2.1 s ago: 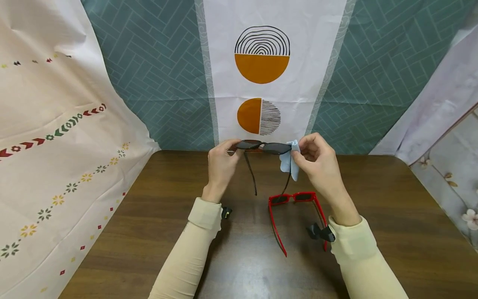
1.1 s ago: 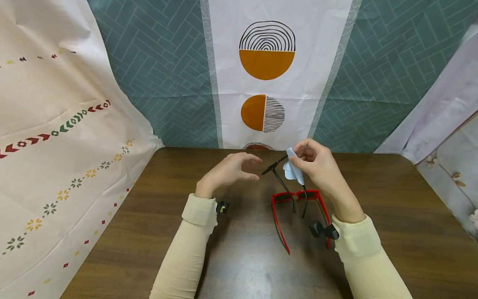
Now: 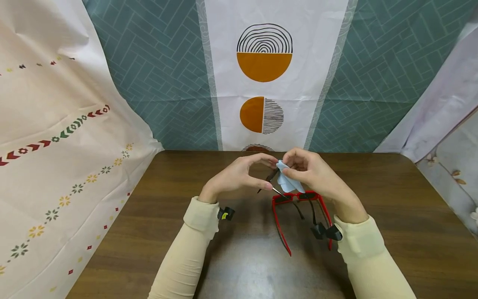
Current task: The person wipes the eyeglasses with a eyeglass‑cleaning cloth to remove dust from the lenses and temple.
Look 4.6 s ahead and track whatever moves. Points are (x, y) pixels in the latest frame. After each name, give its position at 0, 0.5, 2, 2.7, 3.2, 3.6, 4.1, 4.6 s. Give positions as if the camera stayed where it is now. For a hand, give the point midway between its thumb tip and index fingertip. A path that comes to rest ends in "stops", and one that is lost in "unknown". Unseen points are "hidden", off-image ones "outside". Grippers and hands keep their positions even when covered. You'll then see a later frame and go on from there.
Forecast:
black sunglasses: (270, 177) (267, 167) (264, 179) (254, 159) (260, 163) (261, 165) (263, 162) (264, 154)
light blue cleaning cloth: (289, 179) (289, 176) (287, 182) (299, 172) (282, 159) (272, 163) (276, 163) (288, 163)
left hand: (274, 175) (268, 169) (264, 171) (248, 151) (259, 158) (263, 161) (267, 161) (259, 155)
right hand: (280, 170) (284, 167) (277, 172) (293, 163) (283, 161) (272, 164) (271, 163) (282, 160)

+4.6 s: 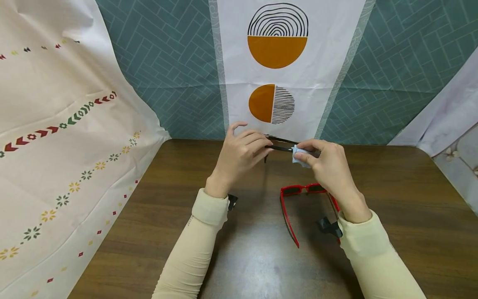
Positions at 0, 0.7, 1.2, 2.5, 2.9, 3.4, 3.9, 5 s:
black sunglasses: (275, 145) (262, 140) (268, 144) (275, 150) (278, 150) (285, 140) (285, 140) (277, 147)
light blue cleaning cloth: (300, 155) (315, 152) (316, 153) (320, 152) (315, 159) (326, 143) (329, 139) (321, 138)
left hand: (270, 146) (256, 136) (259, 143) (268, 151) (273, 154) (270, 159) (277, 159) (275, 149)
right hand: (294, 152) (309, 146) (310, 149) (315, 145) (310, 150) (324, 134) (327, 132) (319, 132)

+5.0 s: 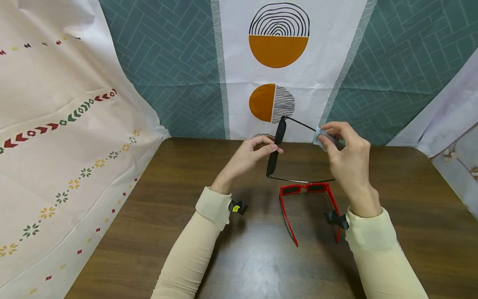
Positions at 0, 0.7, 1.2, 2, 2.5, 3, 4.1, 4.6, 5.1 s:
black sunglasses: (277, 146) (275, 147) (286, 155) (284, 154) (270, 144) (269, 142) (275, 147) (283, 155) (272, 143)
light blue cleaning cloth: (322, 138) (321, 137) (310, 138) (309, 136) (316, 134) (323, 131) (319, 133) (309, 136) (322, 132)
left hand: (275, 149) (274, 149) (285, 159) (283, 158) (269, 146) (269, 145) (274, 150) (283, 159) (272, 146)
right hand: (319, 132) (321, 132) (311, 134) (308, 135) (315, 133) (322, 131) (315, 133) (307, 134) (320, 131)

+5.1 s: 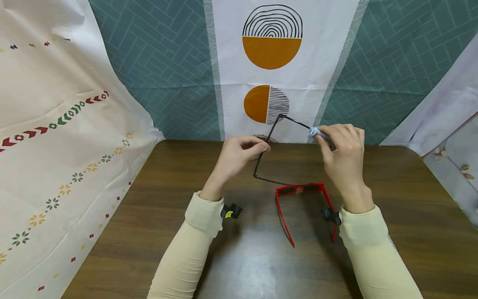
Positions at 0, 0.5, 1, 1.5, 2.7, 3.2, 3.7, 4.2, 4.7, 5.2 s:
black sunglasses: (267, 144) (260, 139) (258, 138) (257, 137) (254, 135) (256, 140) (250, 136) (260, 139) (278, 149) (281, 154)
light blue cleaning cloth: (316, 133) (322, 130) (324, 129) (322, 130) (310, 132) (323, 131) (319, 131) (307, 140) (304, 139) (292, 136)
left hand: (266, 147) (259, 141) (258, 140) (255, 138) (254, 135) (256, 141) (249, 136) (258, 140) (277, 150) (280, 154)
right hand: (314, 132) (320, 130) (323, 130) (321, 130) (309, 135) (325, 128) (324, 126) (309, 134) (305, 135) (290, 141)

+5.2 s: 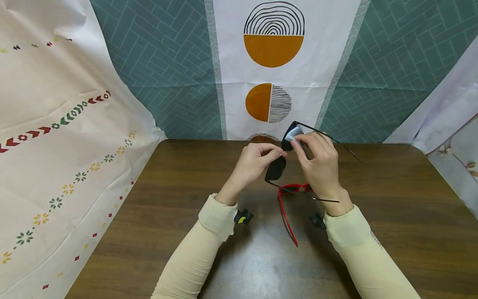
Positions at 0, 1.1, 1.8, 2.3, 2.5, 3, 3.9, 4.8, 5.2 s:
black sunglasses: (283, 153) (282, 152) (284, 155) (285, 159) (286, 161) (281, 157) (285, 160) (282, 163) (282, 165)
light blue cleaning cloth: (294, 135) (298, 141) (295, 140) (295, 135) (292, 135) (282, 143) (290, 136) (289, 143) (287, 142)
left hand: (282, 152) (280, 151) (280, 156) (282, 160) (283, 162) (276, 155) (281, 160) (278, 163) (278, 165)
right hand: (292, 140) (300, 136) (295, 139) (290, 138) (288, 140) (281, 149) (288, 141) (288, 149) (286, 146)

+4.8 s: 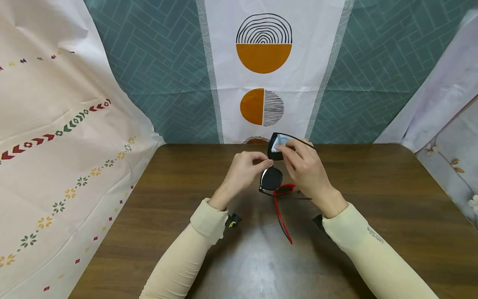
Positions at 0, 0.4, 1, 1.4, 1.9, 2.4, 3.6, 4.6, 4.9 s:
black sunglasses: (274, 164) (274, 166) (271, 162) (272, 162) (274, 164) (272, 160) (273, 164) (269, 157) (269, 155)
light blue cleaning cloth: (279, 144) (277, 143) (277, 150) (277, 153) (281, 142) (287, 144) (274, 150) (287, 152) (275, 161)
left hand: (271, 163) (270, 166) (268, 161) (269, 162) (272, 164) (269, 159) (271, 163) (266, 157) (265, 155)
right hand: (279, 150) (277, 147) (276, 155) (276, 161) (281, 147) (284, 150) (271, 155) (286, 156) (275, 165)

